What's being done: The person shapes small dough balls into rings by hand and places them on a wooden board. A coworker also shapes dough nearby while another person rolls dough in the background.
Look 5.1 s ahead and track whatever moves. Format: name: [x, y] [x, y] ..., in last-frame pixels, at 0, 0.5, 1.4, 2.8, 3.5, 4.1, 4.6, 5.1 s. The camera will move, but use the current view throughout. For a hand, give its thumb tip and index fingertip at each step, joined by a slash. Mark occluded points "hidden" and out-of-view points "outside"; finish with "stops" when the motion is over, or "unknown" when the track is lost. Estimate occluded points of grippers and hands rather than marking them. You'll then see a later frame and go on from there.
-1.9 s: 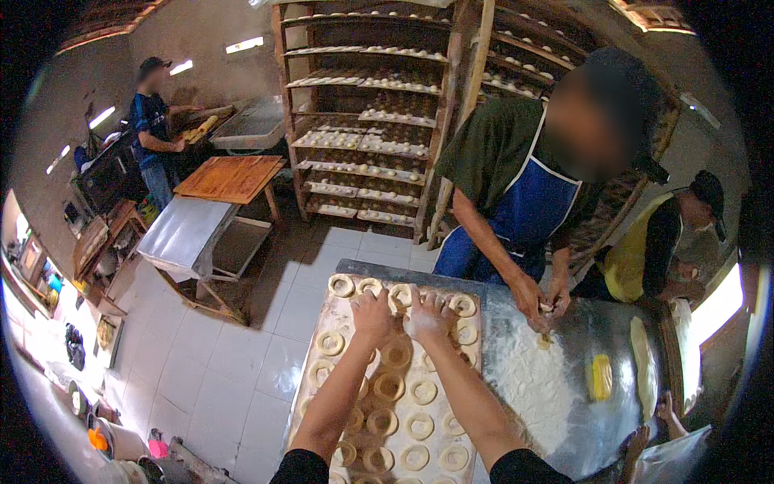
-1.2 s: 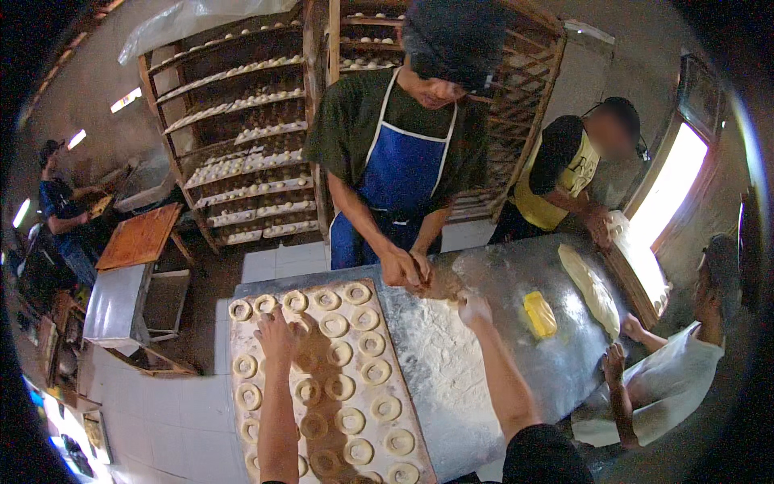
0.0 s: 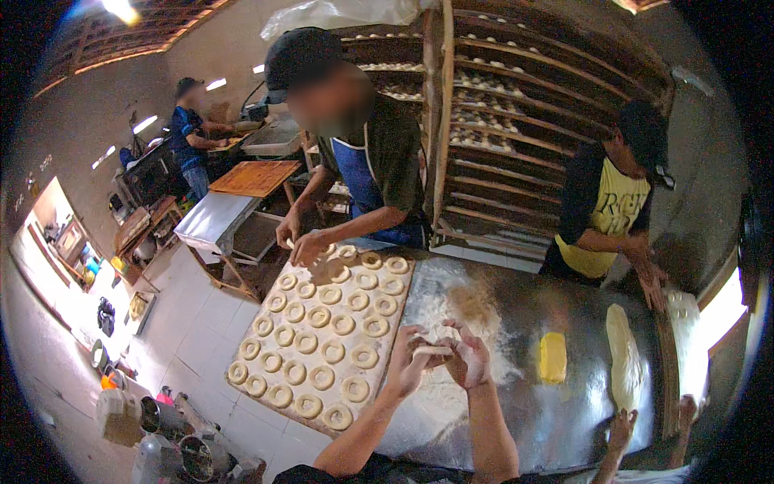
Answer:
pale dough ring: [433, 347] [349, 318] [333, 250] hidden hidden hidden hidden hidden
left hand: [429, 351]/[426, 334] [337, 303]/[340, 303] [332, 247]/[328, 244] [257, 425]/[255, 418] [269, 384]/[257, 388] stops
right hand: [460, 342]/[447, 324] [364, 293]/[354, 289] [327, 241]/[349, 240] [456, 455]/[460, 444] [501, 440]/[506, 437] stops

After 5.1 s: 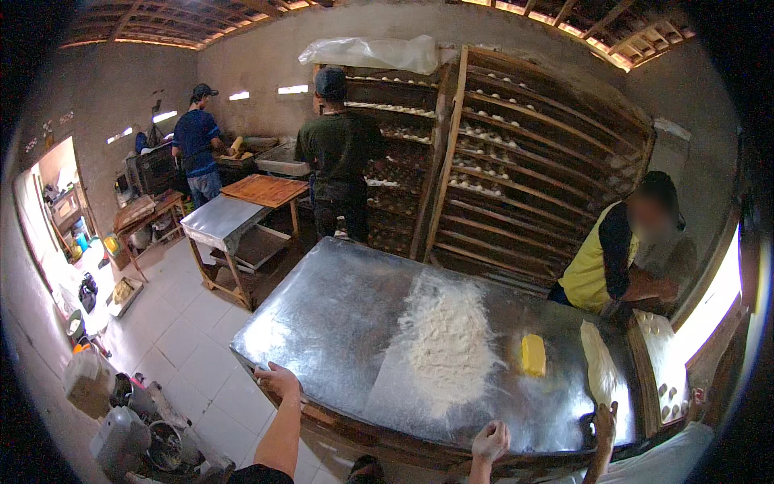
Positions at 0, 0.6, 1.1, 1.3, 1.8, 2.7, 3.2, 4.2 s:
left hand: [270, 363]/[256, 367] [270, 365]/[255, 370] [277, 368]/[259, 371] [264, 367]/[249, 370] [243, 342]/[237, 336] [243, 346]/[240, 341] [243, 343]/[241, 339] [213, 360]/[213, 358]
right hand: [493, 427]/[492, 428] [493, 428]/[493, 427] [494, 428]/[505, 422] [499, 426]/[509, 422] [489, 418]/[497, 417] [482, 438]/[481, 438] [482, 442]/[485, 443] [438, 419]/[445, 411]

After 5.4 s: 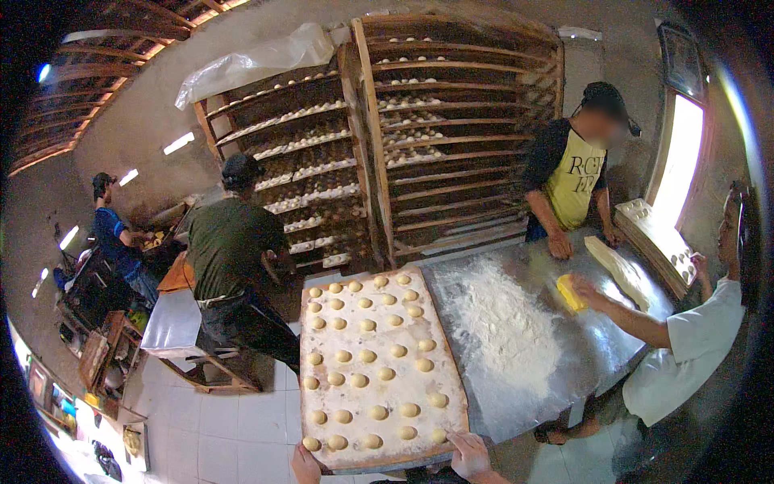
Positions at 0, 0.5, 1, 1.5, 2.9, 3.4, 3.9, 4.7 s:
left hand: [307, 445]/[311, 443] [305, 452]/[308, 447] [294, 460]/[303, 450] [286, 462]/[299, 449] [286, 447]/[300, 440] [292, 449]/[300, 439] [299, 457]/[299, 449] [313, 458]/[304, 459]
right hand: [454, 450]/[451, 436] [473, 441]/[469, 427] [473, 436]/[469, 429] [471, 434]/[472, 422] [473, 422]/[472, 417] [476, 420]/[478, 420] [478, 433]/[483, 428] [481, 433]/[484, 428]

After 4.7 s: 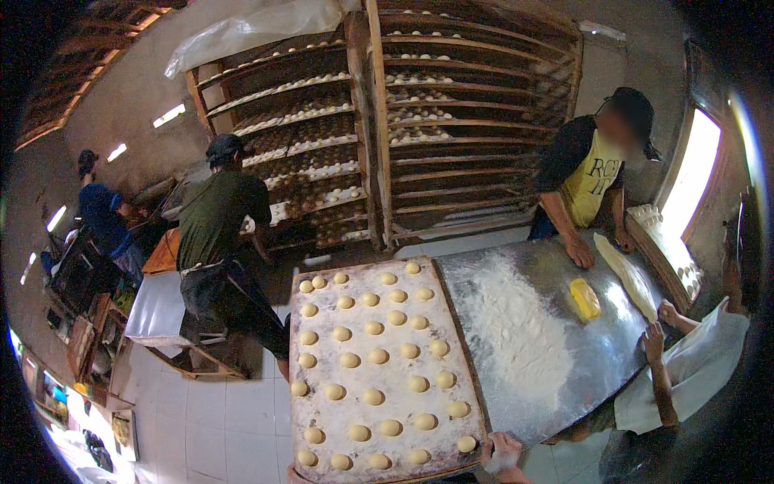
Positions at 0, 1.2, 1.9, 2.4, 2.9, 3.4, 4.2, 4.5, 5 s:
wooden board of dough balls: [381, 367] [382, 370] [375, 363] [386, 375] [395, 384] [395, 384] hidden hidden hidden
wooden board of dough balls: hidden hidden hidden hidden hidden hidden [398, 386] [394, 378] [385, 374]
left hand: [307, 463]/[298, 463] [295, 463]/[297, 463] [280, 457]/[287, 451] outside outside outside [263, 463]/[279, 449] [255, 460]/[278, 442] [269, 446]/[286, 438]
right hand: [487, 444]/[491, 438] [487, 445]/[491, 439] [479, 438]/[485, 437] [477, 440]/[484, 439] outside/[463, 481] [471, 442]/[467, 441] [491, 439]/[486, 437] [479, 428]/[474, 430] [480, 429]/[478, 428]

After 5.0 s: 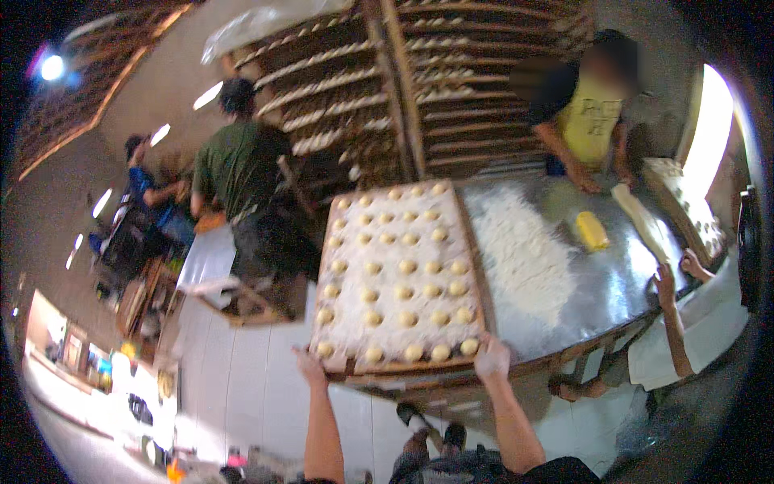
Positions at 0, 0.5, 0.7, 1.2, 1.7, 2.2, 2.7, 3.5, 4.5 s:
empty wooden board: hidden hidden hidden hidden hidden hidden [502, 441] [432, 336] [385, 269]
left hand: [296, 345]/[313, 343] [299, 348]/[316, 341] [300, 349]/[315, 341] [313, 413]/[319, 409] [319, 388]/[324, 385] [392, 403]/[396, 405] [406, 444]/[397, 452] [326, 400]/[334, 388] [351, 316]/[339, 293]
right hand: [482, 338]/[482, 339] [491, 339]/[486, 344] [493, 345]/[488, 351] [500, 379]/[495, 385] [505, 366]/[503, 369] [504, 365]/[500, 365] outside/[507, 483] [567, 455]/[562, 444] [421, 297]/[431, 267]

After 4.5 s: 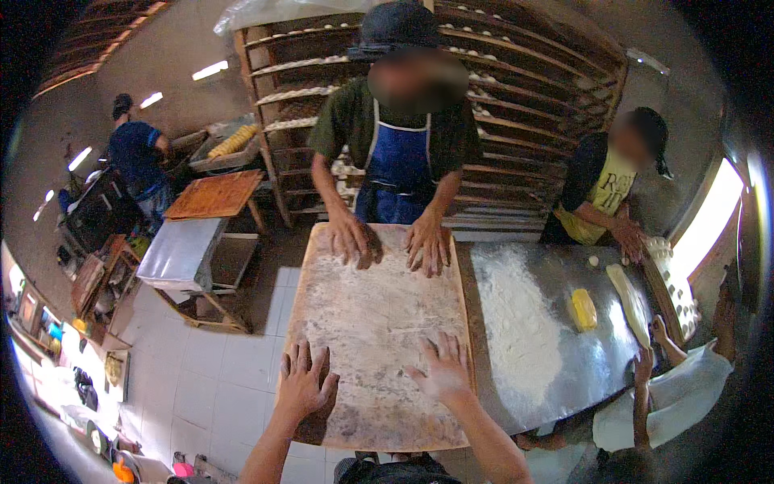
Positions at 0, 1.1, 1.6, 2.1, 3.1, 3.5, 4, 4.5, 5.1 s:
empty wooden board: [379, 333] [383, 347] outside outside hidden hidden hidden hidden hidden
small round dough piece: hidden hidden hidden hidden [449, 431] [484, 395] [521, 348] [520, 364] [509, 375]
small round dough piece: hidden hidden hidden hidden [410, 438] [401, 434] [505, 345] [517, 352] [517, 352]
left hand: [334, 377]/[323, 349] [286, 405]/[279, 410] outside [363, 480]/[358, 478] [366, 471]/[360, 463] [408, 437]/[401, 430] [513, 356]/[516, 343] [544, 355]/[532, 354] [529, 365]/[523, 354]
right hand: [414, 368]/[429, 337] [459, 414]/[475, 419] outside outside [488, 464]/[487, 458] [437, 433]/[437, 417] [530, 346]/[533, 337] [533, 359]/[534, 344] [539, 355]/[524, 346]

